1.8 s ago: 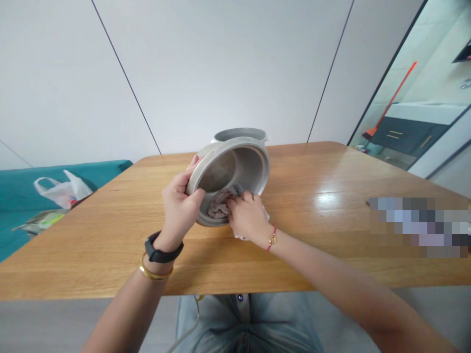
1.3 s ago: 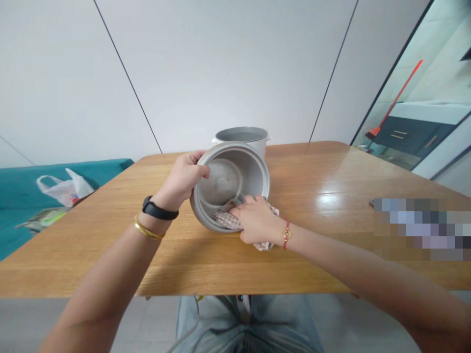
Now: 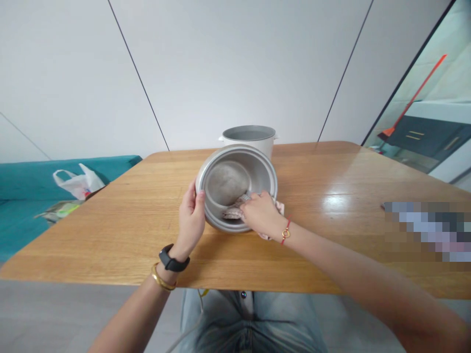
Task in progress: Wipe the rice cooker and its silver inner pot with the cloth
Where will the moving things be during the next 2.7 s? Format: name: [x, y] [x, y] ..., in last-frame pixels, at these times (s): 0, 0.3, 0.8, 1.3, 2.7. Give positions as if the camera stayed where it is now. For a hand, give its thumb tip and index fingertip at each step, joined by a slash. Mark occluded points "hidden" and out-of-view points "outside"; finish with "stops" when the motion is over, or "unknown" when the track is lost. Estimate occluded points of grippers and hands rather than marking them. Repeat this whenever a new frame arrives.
checkered cloth: [239, 209] [275, 181] [227, 213] [253, 176] [282, 194]
left hand: [207, 190]/[206, 179] [214, 169]/[216, 163] [209, 166]/[211, 157] [207, 165]/[212, 162] [204, 174]/[212, 175]
right hand: [240, 212]/[245, 214] [258, 191]/[253, 192] [228, 213]/[226, 216] [236, 182]/[235, 177] [284, 201]/[275, 187]

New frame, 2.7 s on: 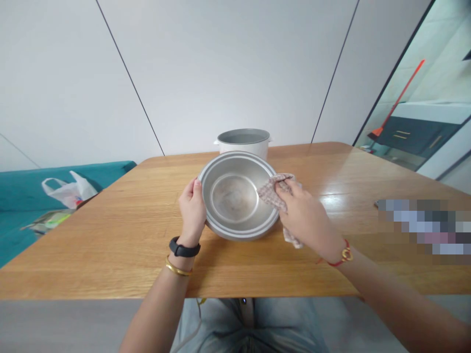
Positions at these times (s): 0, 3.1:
silver inner pot: [238, 195] [229, 186]
checkered cloth: [278, 196] [270, 164]
right hand: [280, 204]/[271, 189] [261, 158]/[262, 163]

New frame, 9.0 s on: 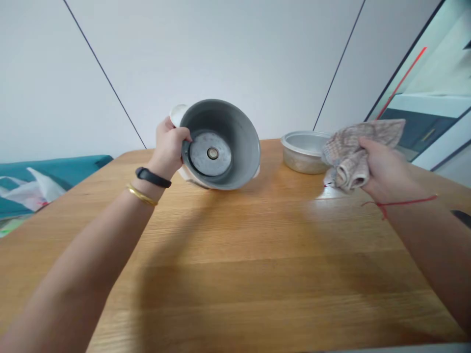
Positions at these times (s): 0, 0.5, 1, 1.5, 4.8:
white rice cooker: [218, 145] [217, 182] [216, 178] [222, 181] [226, 174]
checkered cloth: hidden [247, 182] [228, 225] [244, 116] [250, 197]
left hand: [195, 133]/[186, 128] [185, 172]/[183, 144] [183, 173]/[181, 144] [185, 172]/[184, 141] [162, 138]/[171, 154]

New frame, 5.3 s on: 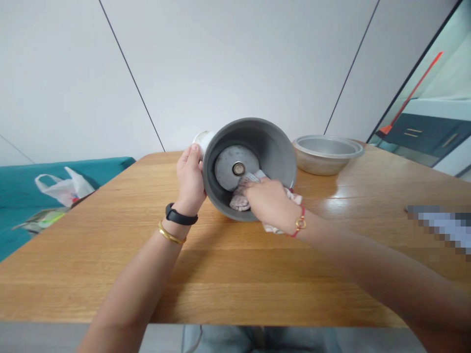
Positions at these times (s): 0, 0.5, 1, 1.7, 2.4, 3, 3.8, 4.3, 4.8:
white rice cooker: [247, 169] [246, 168] [253, 171] [256, 164] [264, 155] [262, 146] [257, 162] [272, 194] [278, 201]
checkered cloth: [252, 191] [298, 199] [321, 168] [265, 209] [435, 179] [329, 182] [367, 144] [403, 109] hidden
left hand: [198, 141]/[204, 151] [202, 153]/[202, 158] [216, 161]/[217, 162] [236, 176]/[227, 153] [248, 149]/[234, 152] [235, 148]/[223, 162] [195, 155]/[195, 165] [225, 163]/[219, 169] [244, 206]/[238, 190]
right hand: [254, 193]/[246, 197] [290, 183]/[288, 178] [289, 178]/[290, 161] [258, 218]/[247, 214] [321, 183]/[317, 164] [272, 205]/[251, 190] [316, 133]/[293, 146] [310, 140]/[298, 144] unknown

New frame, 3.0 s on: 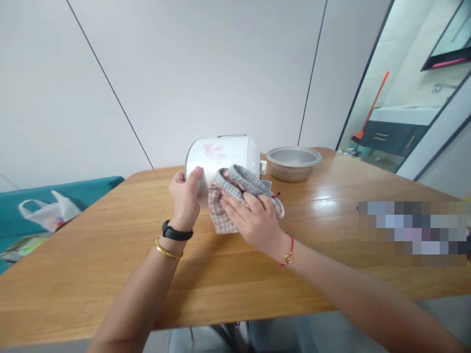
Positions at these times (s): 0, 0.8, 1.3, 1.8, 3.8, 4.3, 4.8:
silver inner pot: [294, 163] [294, 163] [294, 163] [294, 163] hidden [223, 173] hidden
white rice cooker: [223, 165] [221, 177] [234, 204] [233, 209] [221, 210] [223, 202] hidden
checkered cloth: [237, 194] [247, 170] [255, 152] hidden [279, 218] [284, 218] [300, 237]
left hand: [200, 168]/[192, 179] [166, 176]/[168, 184] [187, 181]/[185, 187] [208, 216]/[203, 203] [192, 180]/[174, 148] [219, 216]/[180, 185] unknown
right hand: [234, 213]/[216, 201] [267, 151]/[255, 161] [266, 157]/[259, 160] unknown

